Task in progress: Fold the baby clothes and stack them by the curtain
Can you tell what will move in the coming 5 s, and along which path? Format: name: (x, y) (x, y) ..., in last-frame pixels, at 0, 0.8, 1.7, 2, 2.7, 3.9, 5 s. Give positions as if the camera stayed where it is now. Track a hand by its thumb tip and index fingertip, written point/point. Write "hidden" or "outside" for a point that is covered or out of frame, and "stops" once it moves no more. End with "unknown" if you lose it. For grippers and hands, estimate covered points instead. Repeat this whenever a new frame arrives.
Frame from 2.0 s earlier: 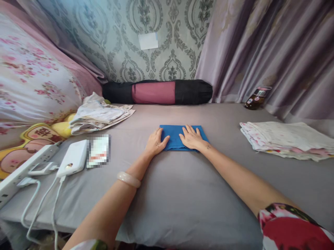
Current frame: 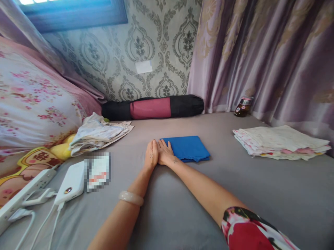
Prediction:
left hand: (154, 141)/(157, 140) (166, 150)/(167, 144) unknown
right hand: (156, 153)/(156, 143) (168, 146)/(167, 139) (174, 144)/(175, 139) (183, 141)/(185, 136) (187, 144)/(190, 137) (199, 137)/(195, 137) (184, 144)/(181, 138)

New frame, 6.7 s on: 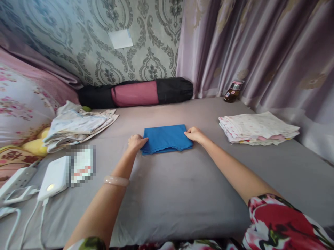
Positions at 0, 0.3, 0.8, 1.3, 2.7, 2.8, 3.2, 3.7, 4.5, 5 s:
folded blue garment: (166, 139) (166, 139) (166, 139) (179, 133) (268, 118) (262, 121) (258, 125) stops
left hand: (147, 138)/(144, 141) (150, 137)/(145, 139) (150, 135)/(144, 138) (162, 126)/(159, 129) (247, 117)/(243, 121) (244, 120)/(241, 123) (237, 124)/(237, 127) (253, 137)/(249, 127) (178, 133)/(175, 128) (158, 133)/(156, 128)
right hand: (185, 133)/(187, 138) (184, 132)/(187, 136) (183, 132)/(187, 134) (196, 125)/(197, 128) unknown

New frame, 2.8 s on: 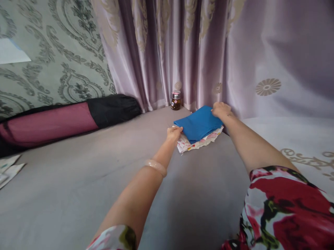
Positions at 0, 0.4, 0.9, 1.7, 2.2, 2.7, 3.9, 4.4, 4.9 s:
folded blue garment: (198, 124) (196, 124) (83, 220) stops
left hand: (184, 127)/(183, 131) (181, 131)/(182, 134) (194, 141)/(191, 132) (126, 160)/(125, 153) (97, 170)/(96, 163) (96, 170)/(95, 162) outside outside unknown
right hand: (211, 110)/(213, 108) (212, 117)/(212, 115) (200, 118)/(199, 116) (181, 125)/(181, 122) (179, 128)/(179, 124) unknown

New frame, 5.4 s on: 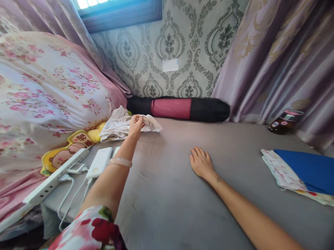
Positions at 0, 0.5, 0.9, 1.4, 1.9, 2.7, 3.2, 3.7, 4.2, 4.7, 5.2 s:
white baby shirt with blue trim: (146, 124) (172, 131) (182, 136) (183, 141) (190, 145) (212, 164) (210, 162) (211, 161) (211, 158) (216, 158) (211, 153)
left hand: (143, 117)/(142, 117) (169, 122)/(167, 126) (178, 120)/(177, 124) (171, 125)/(172, 125) (179, 137)/(185, 131) (223, 168)/(223, 171) (228, 167)/(222, 175) (200, 148)/(199, 152) (198, 163)/(197, 161) (194, 145)/(194, 146) (189, 134)/(185, 135)
right hand: (191, 156)/(191, 150) (188, 151)/(187, 147) (193, 141)/(195, 140) (208, 144)/(207, 150) (234, 142)/(237, 151) (276, 172)/(262, 167) (229, 167)/(218, 160) (229, 154)/(226, 154) (231, 146)/(227, 147) (236, 145)/(232, 146) (233, 137)/(225, 137)

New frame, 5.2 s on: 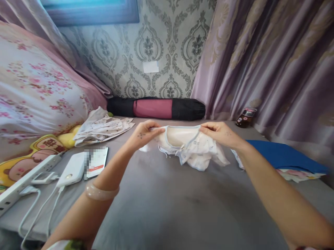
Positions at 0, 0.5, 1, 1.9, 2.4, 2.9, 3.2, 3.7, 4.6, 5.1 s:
white baby shirt with blue trim: (185, 146) (172, 136) (176, 125) (178, 141) (181, 131) (175, 127) (179, 129) (176, 126) (172, 192) (174, 173)
left hand: (164, 129)/(161, 131) (148, 105)/(146, 106) (156, 105)/(154, 106) (163, 114)/(160, 117) (163, 114)/(161, 115) (159, 108)/(158, 108) (158, 105)/(159, 107) (155, 104)/(156, 106) (146, 130)/(147, 133) (159, 142)/(160, 142)
right hand: (200, 129)/(196, 131) (195, 109)/(195, 112) (196, 106)/(194, 108) (196, 116)/(196, 118) (199, 113)/(197, 115) (197, 112)/(196, 113) (195, 106)/(195, 108) (197, 104)/(194, 105) (196, 132)/(194, 136) (186, 145)/(187, 148)

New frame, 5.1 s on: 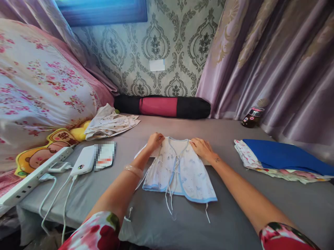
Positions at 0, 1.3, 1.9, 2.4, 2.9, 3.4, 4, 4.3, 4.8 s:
white baby shirt with blue trim: (178, 169) (178, 150) stops
left hand: (164, 138)/(164, 139) (168, 130)/(166, 130) unknown
right hand: (191, 142)/(191, 145) (187, 132)/(188, 133) (200, 132)/(202, 140) (206, 137)/(207, 140) (215, 143)/(213, 140) (218, 140)/(216, 137) (180, 136)/(184, 132) (180, 137)/(183, 132) (199, 143)/(197, 143)

